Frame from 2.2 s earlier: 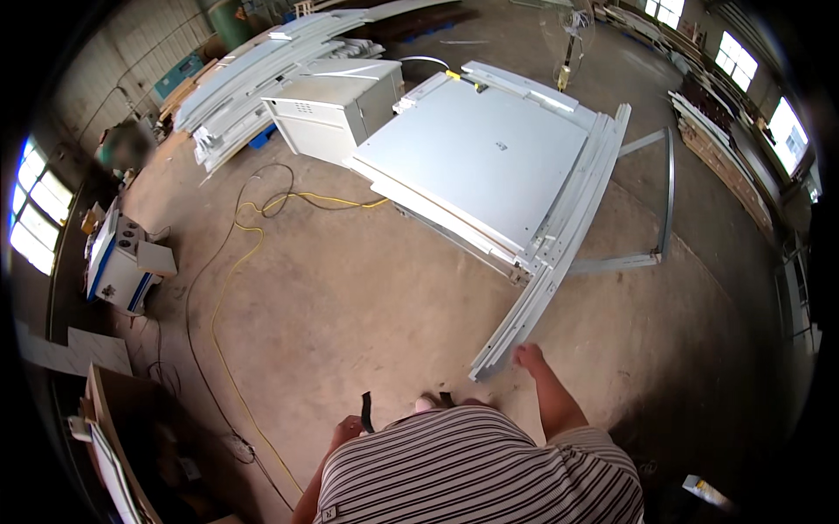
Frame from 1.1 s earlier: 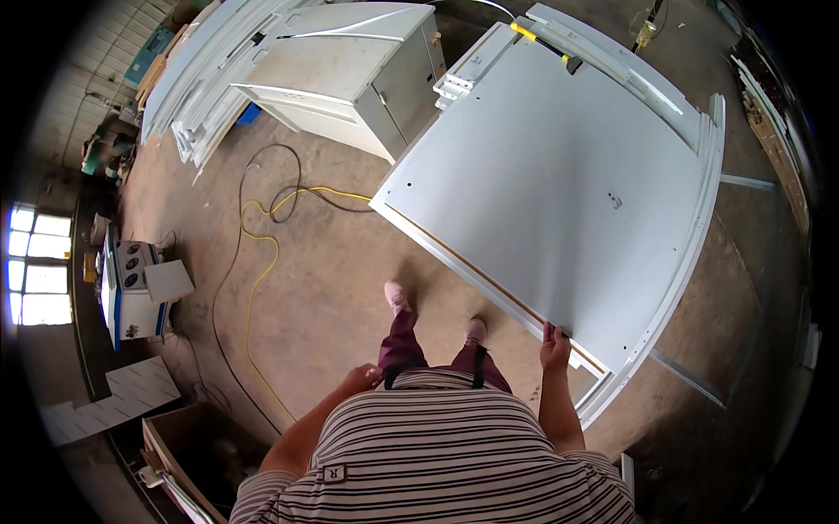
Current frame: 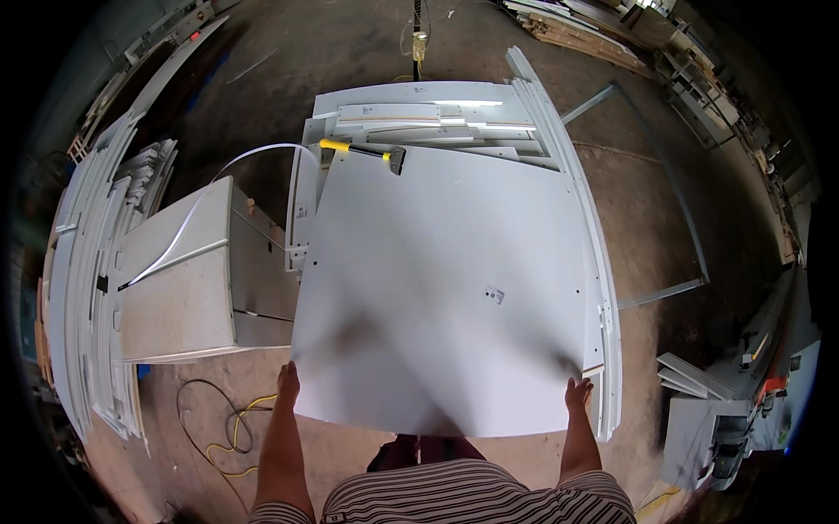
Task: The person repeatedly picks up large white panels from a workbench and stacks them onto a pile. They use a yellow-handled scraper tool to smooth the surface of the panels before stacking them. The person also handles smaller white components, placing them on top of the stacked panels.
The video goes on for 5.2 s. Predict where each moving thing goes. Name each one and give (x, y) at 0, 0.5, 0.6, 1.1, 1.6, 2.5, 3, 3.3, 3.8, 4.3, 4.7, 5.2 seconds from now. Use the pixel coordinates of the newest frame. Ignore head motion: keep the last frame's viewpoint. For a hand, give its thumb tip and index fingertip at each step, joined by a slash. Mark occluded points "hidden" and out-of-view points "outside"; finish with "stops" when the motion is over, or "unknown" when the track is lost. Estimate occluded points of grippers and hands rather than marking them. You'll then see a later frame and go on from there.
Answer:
large plain white panel: (443, 278) (451, 287) (452, 291) (452, 304) (433, 386) (372, 398) (204, 410) (141, 418) (74, 383) (61, 387) (57, 373) (57, 338)
left hand: (293, 361)/(293, 368) (277, 369)/(286, 378) (276, 372)/(285, 383) (264, 370)/(272, 386) (251, 416)/(262, 421) (207, 481)/(218, 482) outside unknown
right hand: (574, 379)/(584, 380) (614, 350)/(607, 360) (619, 337)/(608, 353) (615, 325)/(612, 340) (612, 379)/(609, 380) (584, 368)/(574, 363) (470, 349)/(467, 334) (370, 370)/(372, 348) (131, 289)/(138, 280) (64, 305)/(73, 301) (62, 297)/(71, 295) (59, 274)/(61, 262)

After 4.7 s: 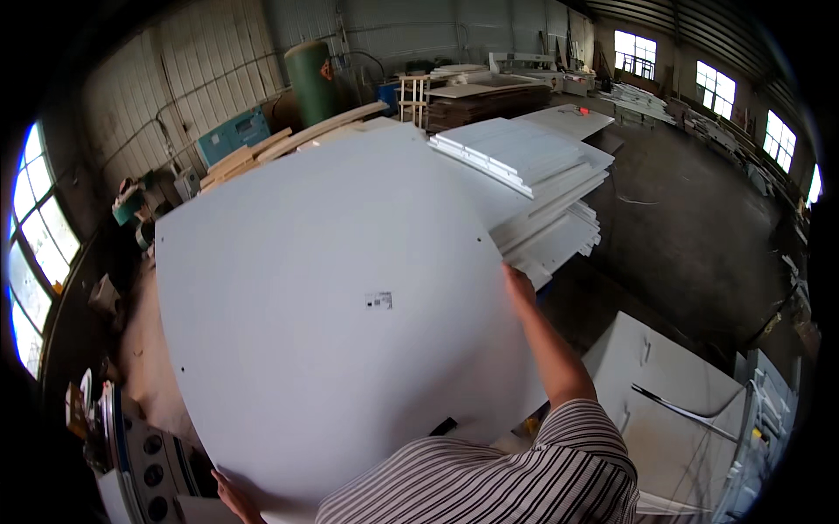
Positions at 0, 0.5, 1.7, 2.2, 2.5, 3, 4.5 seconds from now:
large plain white panel: (334, 301) (356, 246) (368, 230) (369, 231) (369, 231) (369, 231) hidden
left hand: (213, 471)/(227, 471) (257, 357)/(250, 366) (325, 340)/(324, 313) (321, 327)/(316, 308) (389, 349)/(385, 320) (482, 491)/(503, 479) outside
right hand: (506, 263)/(506, 275) (456, 203)/(468, 196) (440, 286)/(445, 266) (428, 404)/(437, 393) (463, 467)/(475, 466) outside unknown

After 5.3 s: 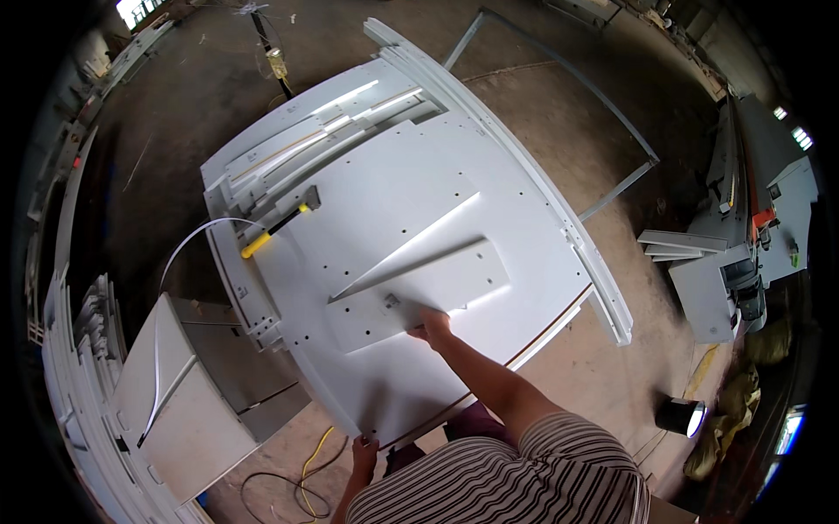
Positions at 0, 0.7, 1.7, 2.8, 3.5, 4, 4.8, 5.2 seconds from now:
large white panel with brown groove: (439, 314) (445, 279) (456, 287) (512, 399) (429, 423) (234, 523) hidden hidden
small narrow white board: (419, 296) (401, 237) stops
left hand: (378, 441)/(365, 437) (366, 442)/(360, 443) (323, 472)/(340, 476) (359, 505)/(364, 497) outside unknown
right hand: (421, 313)/(420, 314) (547, 260)/(556, 252) (631, 216)/(638, 229) (636, 294)/(633, 316) (577, 243)/(565, 239) (474, 285)/(453, 261) (101, 450)/(107, 435) (92, 470)/(98, 461)

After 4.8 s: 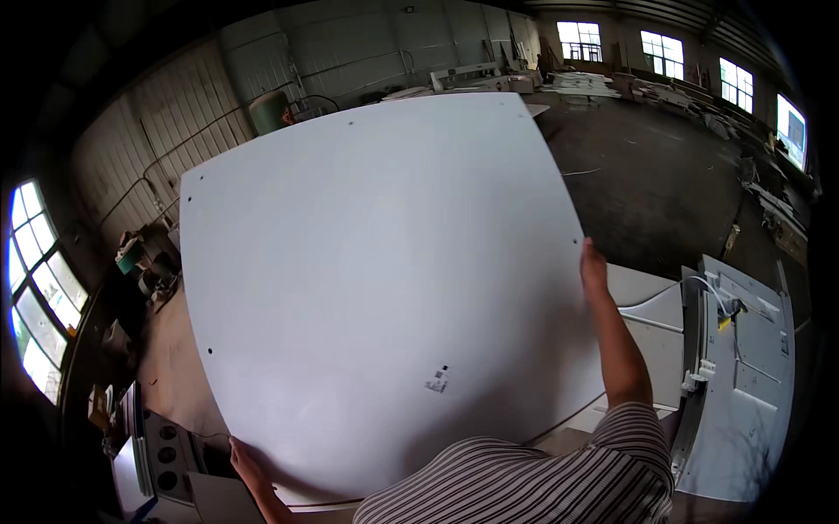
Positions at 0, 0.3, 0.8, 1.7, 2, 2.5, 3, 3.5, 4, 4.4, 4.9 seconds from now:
large white panel with brown groove: (387, 288) (324, 262) (306, 251) (317, 228) (315, 227) (315, 234) (305, 226) (312, 220) stops
left hand: (233, 435)/(243, 426) (204, 378)/(209, 379) (210, 335)/(216, 341) (267, 297)/(260, 295) (268, 285)/(261, 283) (291, 284)/(281, 276) (295, 286)/(285, 273) (296, 285)/(292, 272) (364, 333)/(373, 319) (416, 372)/(430, 364) (511, 362)/(524, 352)
right hand: (590, 237)/(583, 245) (468, 204)/(472, 216) (398, 185)/(407, 196) (403, 204)/(409, 194) (397, 197)/(399, 195) (394, 204)/(398, 198) (405, 258)/(409, 256) (399, 333)/(410, 333) (414, 409)/(422, 415) (437, 478)/(443, 483) (532, 470)/(531, 472)

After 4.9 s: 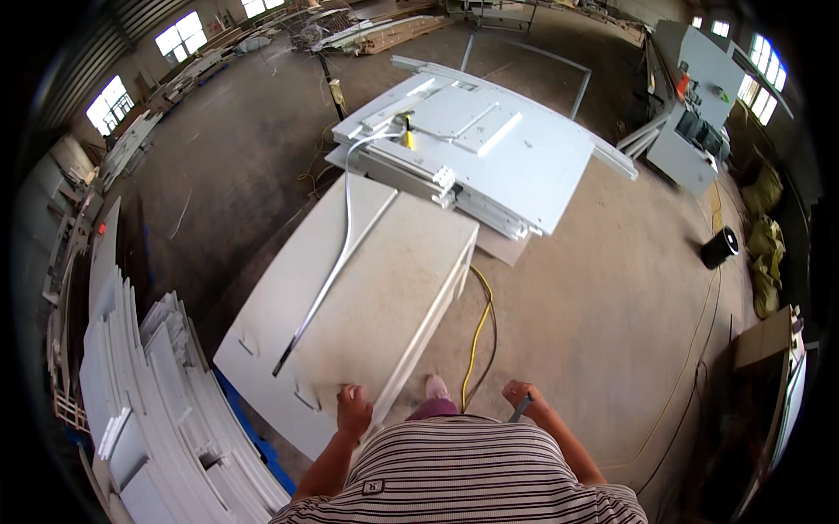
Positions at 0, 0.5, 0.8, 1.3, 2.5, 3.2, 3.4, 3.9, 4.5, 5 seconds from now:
yellow and black scraper: (408, 130) (408, 130) (408, 130) (410, 122) (214, 395) (159, 474) (155, 487) (141, 485) (129, 483) (126, 486)
left hand: (371, 405)/(361, 389) (394, 363)/(370, 333) (392, 360)/(366, 341) (405, 360)/(374, 348) (455, 491)/(442, 498) outside outside outside stops
right hand: (502, 393)/(503, 392) (476, 236)/(480, 239) (423, 161)/(426, 161) (415, 147)/(417, 140) (265, 376)/(244, 362) (192, 457)/(175, 453) (180, 472)/(166, 468) (163, 469)/(153, 465) (149, 469)/(142, 465) (141, 471)/(135, 468)

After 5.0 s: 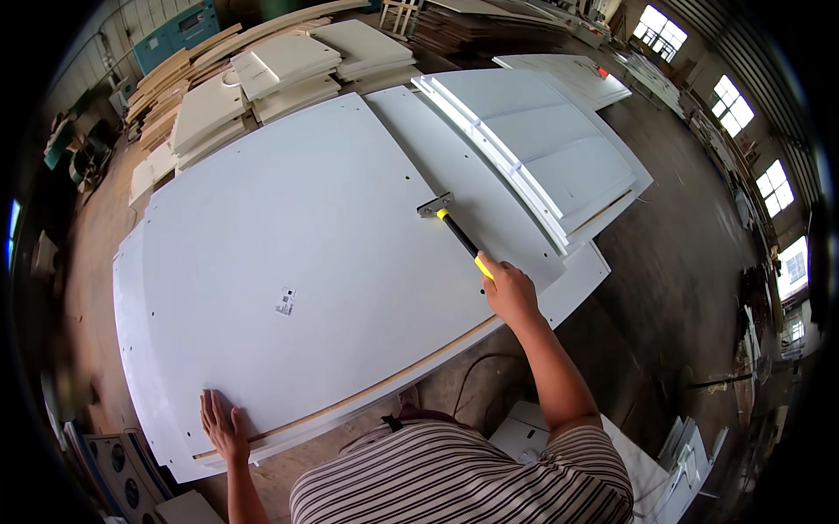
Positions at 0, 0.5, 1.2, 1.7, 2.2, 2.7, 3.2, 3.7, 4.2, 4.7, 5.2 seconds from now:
yellow and black scraper: (461, 238) (442, 203) (402, 148) (378, 124) (396, 81) (455, 165) (383, 203) (323, 275) (467, 228) (501, 224) (501, 224)
left hand: (233, 410)/(212, 393) (233, 413)/(213, 395) (235, 415)/(213, 399) (238, 416)/(215, 401) (238, 415)/(215, 399) (206, 404)/(186, 403) (191, 412)/(185, 408) (190, 420)/(196, 422) (202, 457)/(205, 455) (192, 463)/(193, 459) (192, 459)/(195, 455)
right hand: (487, 279)/(485, 255) (465, 233)/(462, 213) (426, 166)/(421, 161) (397, 136)/(392, 132) (398, 107)/(405, 94) (460, 204)/(463, 193) (409, 263)/(408, 239) (359, 323)/(355, 298) (486, 274)/(492, 254) (497, 261)/(501, 256) (510, 275)/(509, 272)

